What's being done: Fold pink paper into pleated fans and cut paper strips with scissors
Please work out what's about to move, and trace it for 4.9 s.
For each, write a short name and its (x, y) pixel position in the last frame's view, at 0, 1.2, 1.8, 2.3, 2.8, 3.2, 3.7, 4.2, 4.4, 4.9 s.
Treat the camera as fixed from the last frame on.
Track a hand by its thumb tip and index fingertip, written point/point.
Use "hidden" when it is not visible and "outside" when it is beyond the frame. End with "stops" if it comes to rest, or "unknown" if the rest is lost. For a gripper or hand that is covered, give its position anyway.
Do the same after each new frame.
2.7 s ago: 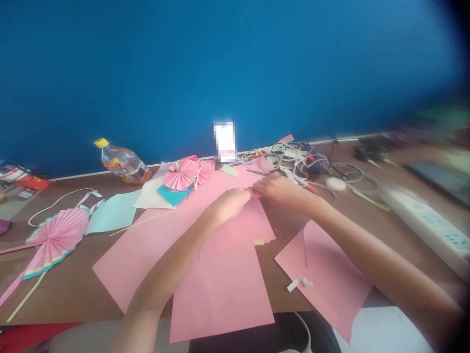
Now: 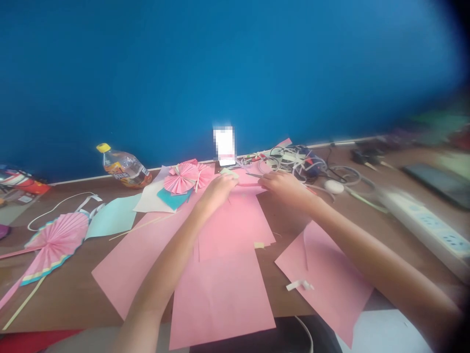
left hand: (232, 185)/(236, 188) (221, 188)/(233, 188) (231, 190)/(236, 190) (236, 193)/(242, 191) (242, 194)/(245, 193) (244, 195)/(247, 194) (241, 192)/(243, 192) (241, 194)/(248, 192) (244, 195)/(248, 193) (242, 195)/(244, 194)
right hand: (270, 185)/(264, 188) (266, 191)/(272, 195) (267, 190)/(271, 196) (271, 193)/(265, 199) (267, 194)/(264, 199) (269, 195)/(255, 196) (270, 193)/(261, 195) (265, 196)/(257, 196) (264, 196)/(256, 196) (267, 193)/(262, 196)

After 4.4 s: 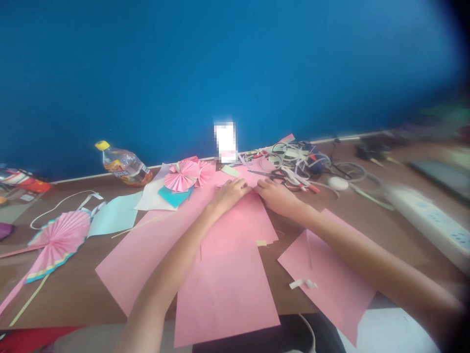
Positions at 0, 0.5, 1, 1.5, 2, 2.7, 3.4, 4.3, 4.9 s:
pleated pink paper: (252, 189) (252, 189) (249, 189) (251, 190) (250, 190) (246, 190) (244, 191) (242, 192) (239, 192)
left hand: (245, 193)/(249, 191) (243, 192)/(246, 192) (233, 190)/(234, 194) (245, 193)/(246, 196) (240, 192)/(241, 195) (224, 193)/(230, 193) (218, 194)/(223, 192) (218, 197)/(214, 199) (218, 197)/(214, 194)
right hand: (265, 194)/(258, 194) (269, 190)/(264, 193) (273, 189)/(264, 190) (267, 191)/(262, 194) (268, 189)/(262, 193) (270, 189)/(268, 191) (270, 190)/(268, 192) (270, 189)/(265, 188) (276, 193)/(249, 194)

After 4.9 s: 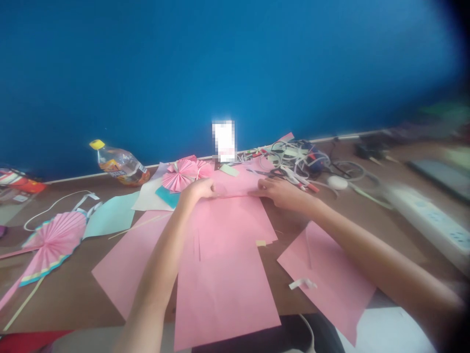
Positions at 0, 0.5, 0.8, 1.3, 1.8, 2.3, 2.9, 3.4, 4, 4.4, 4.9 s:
pleated pink paper: (238, 191) (246, 193) (243, 191) (246, 190) (244, 190) (247, 190) (250, 187) (247, 186) (250, 183) stops
left hand: (216, 197)/(213, 194) (239, 193)/(241, 192) (245, 191)/(236, 189) (239, 192)/(237, 188) (229, 189)/(232, 178) (246, 198)/(246, 187) (244, 191)/(242, 188) (236, 188)/(233, 194) (239, 190)/(233, 195) (239, 190)/(239, 188) (240, 189)/(243, 185)
right hand: (275, 193)/(248, 194) (270, 194)/(249, 194) (274, 195)/(251, 196) (273, 196)/(259, 200) (263, 191)/(264, 191) (264, 191)/(265, 191) (265, 184)/(265, 186) (268, 178)/(264, 180) (280, 172)/(273, 170) (281, 170)/(275, 171) (277, 172)/(271, 174)

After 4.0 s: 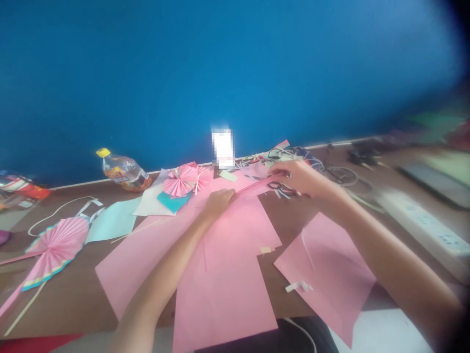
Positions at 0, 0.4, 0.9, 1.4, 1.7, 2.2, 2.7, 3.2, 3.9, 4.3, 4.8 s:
pleated pink paper: (248, 188) (250, 187) (250, 186) (256, 181) (259, 176) (260, 177) (260, 176) (261, 176) (267, 180) (268, 181) (255, 199)
left hand: (238, 195)/(232, 200) (238, 196)/(238, 193) (239, 195)/(242, 190) (237, 196)/(244, 188) (238, 195)/(242, 187) (239, 197)/(244, 188) (242, 196)/(242, 188) (245, 197)/(245, 182) (264, 200)/(269, 193) (263, 206)/(270, 197) (262, 201)/(263, 197)
right hand: (275, 178)/(269, 176) (276, 176)/(271, 177) (273, 178)/(267, 180) (282, 165)/(276, 167) (285, 161)/(280, 152) (281, 161)/(280, 152) (282, 162)/(279, 154) (280, 162)/(277, 155) (273, 163)/(278, 147) (277, 159)/(277, 149) (260, 177)/(258, 171)

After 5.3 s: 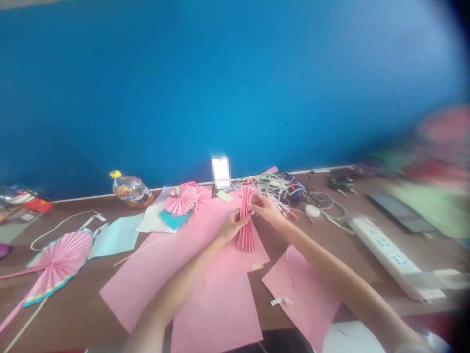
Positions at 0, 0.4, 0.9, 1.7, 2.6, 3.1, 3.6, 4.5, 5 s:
pleated pink paper: (246, 218) (244, 218) (238, 212) (236, 213) (238, 215) (220, 201) (193, 197) (184, 203) (184, 203)
flat pink paper sheet: (234, 256) (234, 256) (234, 256) (234, 256) (234, 256) (234, 256) (234, 256) (226, 229) (235, 212)
left hand: (252, 217)/(253, 209) (249, 213)/(251, 213) (241, 208)/(242, 211) (238, 206)/(242, 205) (238, 209)/(243, 211) (221, 193)/(225, 193) (195, 196)/(196, 185) (233, 229)/(233, 211) (228, 215)/(233, 219)
right hand: (249, 205)/(249, 200) (248, 203)/(249, 204) (243, 206)/(240, 195) (241, 210)/(234, 205) (240, 216)/(229, 198) (248, 207)/(242, 196) (247, 220)/(245, 213) (250, 215)/(247, 206) (256, 208)/(254, 202)

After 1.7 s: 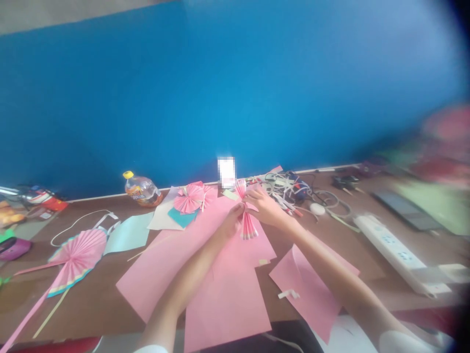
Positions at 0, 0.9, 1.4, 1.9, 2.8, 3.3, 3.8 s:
pleated pink paper: (245, 210) (248, 211) (229, 199) (202, 195) (194, 201) stops
flat pink paper sheet: (240, 251) (240, 251) (240, 251) (240, 251) (235, 225) (244, 208) (234, 208)
left hand: (245, 204)/(248, 203) (244, 207)/(249, 209) (228, 192)/(231, 192) (202, 195)/(203, 184) (239, 227)/(239, 209) (234, 213)/(239, 217) (226, 192)/(227, 191)
right hand: (247, 208)/(241, 203) (247, 214)/(236, 196) (254, 205)/(248, 195) (253, 218)/(250, 211) (256, 213)/(253, 205) (261, 206)/(259, 201) (251, 201)/(261, 207)

